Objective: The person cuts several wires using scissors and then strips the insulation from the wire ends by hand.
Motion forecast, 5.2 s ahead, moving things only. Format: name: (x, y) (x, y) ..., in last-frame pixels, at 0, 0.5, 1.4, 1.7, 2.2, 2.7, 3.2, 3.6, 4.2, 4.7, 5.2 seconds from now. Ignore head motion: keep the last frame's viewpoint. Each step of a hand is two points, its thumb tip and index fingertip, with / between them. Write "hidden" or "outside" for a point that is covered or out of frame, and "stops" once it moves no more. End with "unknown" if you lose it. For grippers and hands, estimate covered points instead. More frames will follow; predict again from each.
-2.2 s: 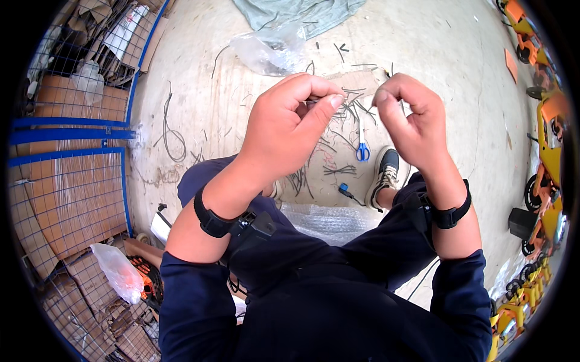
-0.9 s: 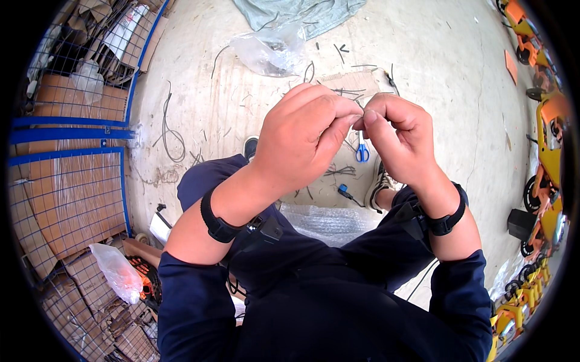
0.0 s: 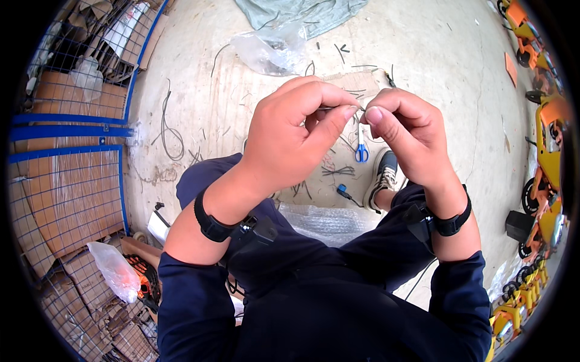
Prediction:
thin black wire: (361, 110) (357, 114) (360, 116) (358, 121) (359, 131) (362, 128) (359, 123) (357, 120) (358, 128) (363, 123) (362, 133)
left hand: (345, 114)/(347, 105) (344, 120)/(347, 117) (347, 122)/(348, 120) (343, 123)/(350, 123) (345, 139)/(349, 137) (348, 135)/(350, 135) (344, 131)/(349, 124) (342, 125)/(344, 118) (343, 134)/(348, 126) (348, 130)/(356, 120) (344, 137)/(353, 129)
right hand: (369, 118)/(364, 119) (365, 120)/(369, 114) (368, 122)/(367, 116) (369, 122)/(368, 116) (366, 128)/(366, 121) (369, 124)/(369, 117) (367, 119)/(367, 115) (367, 121)/(367, 123) (368, 127)/(364, 132) stops

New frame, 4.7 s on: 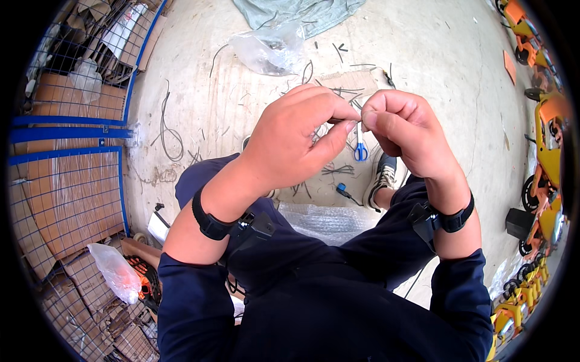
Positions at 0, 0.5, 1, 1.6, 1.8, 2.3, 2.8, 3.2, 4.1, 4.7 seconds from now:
thin black wire: (360, 120) (359, 131) (360, 117) (356, 118) (356, 121) (355, 126) (356, 107) (350, 108) stops
left hand: (345, 128)/(353, 118) (341, 135)/(350, 127) (344, 122)/(348, 113) (341, 122)/(343, 117) (343, 125)/(345, 123) (342, 130)/(342, 127) (342, 117)/(345, 112) (337, 119)/(339, 113) (337, 124)/(342, 117) (336, 122)/(337, 118)
right hand: (370, 116)/(365, 128) (369, 119)/(365, 132) (371, 116)/(366, 131) (363, 119)/(361, 126) (365, 121)/(362, 131) (363, 128)/(360, 137) (366, 108)/(372, 102) (357, 120)/(357, 108) (355, 122)/(362, 121) (359, 118)/(364, 120)

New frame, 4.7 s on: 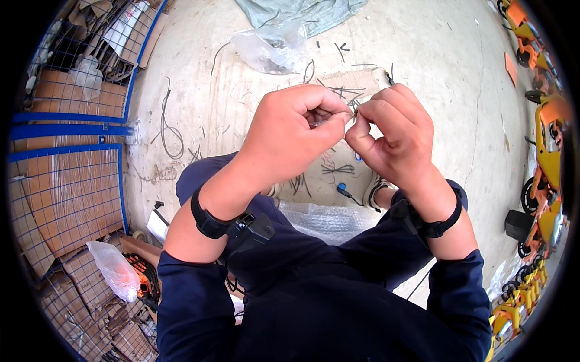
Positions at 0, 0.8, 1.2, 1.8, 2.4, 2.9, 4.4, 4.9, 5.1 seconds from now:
thin black wire: (354, 110) (355, 99) (354, 100) (360, 107) (377, 92) (378, 69) (375, 162) (377, 159) (375, 146)
left hand: (340, 121)/(341, 117) (340, 107)/(340, 102) (342, 109)/(350, 96) (345, 114)/(353, 98) (320, 98)/(324, 97) (262, 90)/(264, 91) (366, 144)/(360, 169) (338, 109)/(336, 153) (323, 90)/(332, 132)
right hand: (363, 117)/(368, 119) (363, 107)/(367, 104) (358, 101)/(349, 104) (369, 113)/(356, 119) (444, 100)/(430, 103) (517, 97)/(513, 95) (385, 168)/(375, 168) (421, 163)/(405, 170) (425, 153)/(408, 155)

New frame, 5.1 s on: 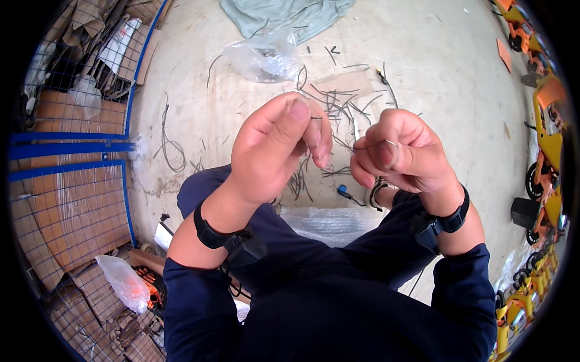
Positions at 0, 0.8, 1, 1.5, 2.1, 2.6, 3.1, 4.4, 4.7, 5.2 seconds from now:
thin black wire: (352, 148) (353, 132) (355, 136) (352, 128) (347, 118) (346, 129) (345, 138) (355, 142) (355, 134) (351, 105)
left hand: (296, 100)/(310, 138) (339, 136)/(348, 124) (338, 138)/(349, 127) (333, 133)/(344, 124) (329, 124)/(333, 112) (333, 132)/(339, 124) (327, 138)/(335, 132) (341, 146)/(342, 141) (342, 141)/(342, 139) (307, 104)/(308, 111)
right hand: (403, 150)/(386, 154) (372, 140)/(360, 147) (368, 138)/(357, 147) (367, 133)/(355, 134) (363, 131)/(356, 134) (357, 138)/(352, 130) (355, 143)/(350, 139) (368, 143)/(362, 147) (365, 132)/(358, 137) (414, 105)/(406, 114)

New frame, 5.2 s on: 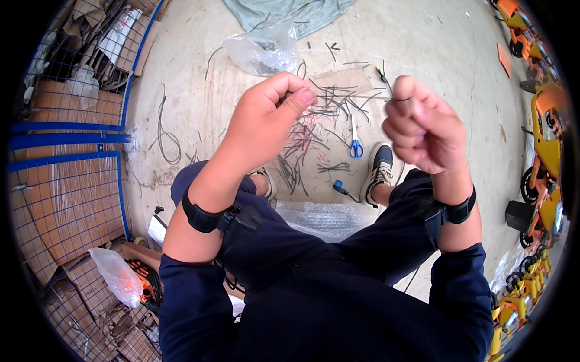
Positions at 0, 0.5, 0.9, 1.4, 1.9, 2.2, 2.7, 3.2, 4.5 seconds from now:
thin black wire: (353, 96) (385, 70) (368, 105) (350, 131) (358, 146) (360, 146) (349, 125) (355, 115) (347, 112)
left hand: (310, 94)/(309, 102) (282, 97)/(276, 102) (340, 117)/(327, 116) (345, 131)/(335, 131) (344, 137)/(345, 160) (343, 139)/(345, 166) (315, 92)/(336, 103) (340, 123)/(341, 117) (332, 118)/(333, 112)
right hand: (417, 98)/(409, 106) (490, 84)/(489, 77) (396, 103)/(383, 107) (353, 139)/(351, 136) (377, 142)/(363, 154) (389, 137)/(372, 153) (385, 123)/(369, 137) (363, 113)/(357, 120) (361, 113)/(365, 110)

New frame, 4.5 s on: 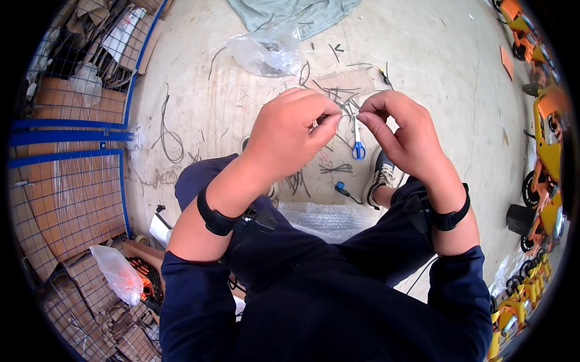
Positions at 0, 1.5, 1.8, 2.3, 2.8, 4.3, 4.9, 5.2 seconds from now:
thin black wire: (350, 114) (354, 130) (354, 141) (362, 156) (362, 147) (369, 119) (392, 83) (357, 124)
left hand: (335, 120)/(336, 114) (354, 132)/(343, 127) (347, 134)/(339, 140) (348, 144)/(348, 164) (335, 125)/(348, 156) (336, 124)/(333, 125) (320, 110)/(314, 106) (368, 144)/(336, 139)
right hand: (364, 115)/(368, 112) (359, 140)/(353, 136) (362, 146)/(354, 149) (388, 154)/(372, 166) (402, 153)/(387, 170) (410, 115)/(401, 123) (460, 86)/(448, 84) (371, 125)/(365, 132)

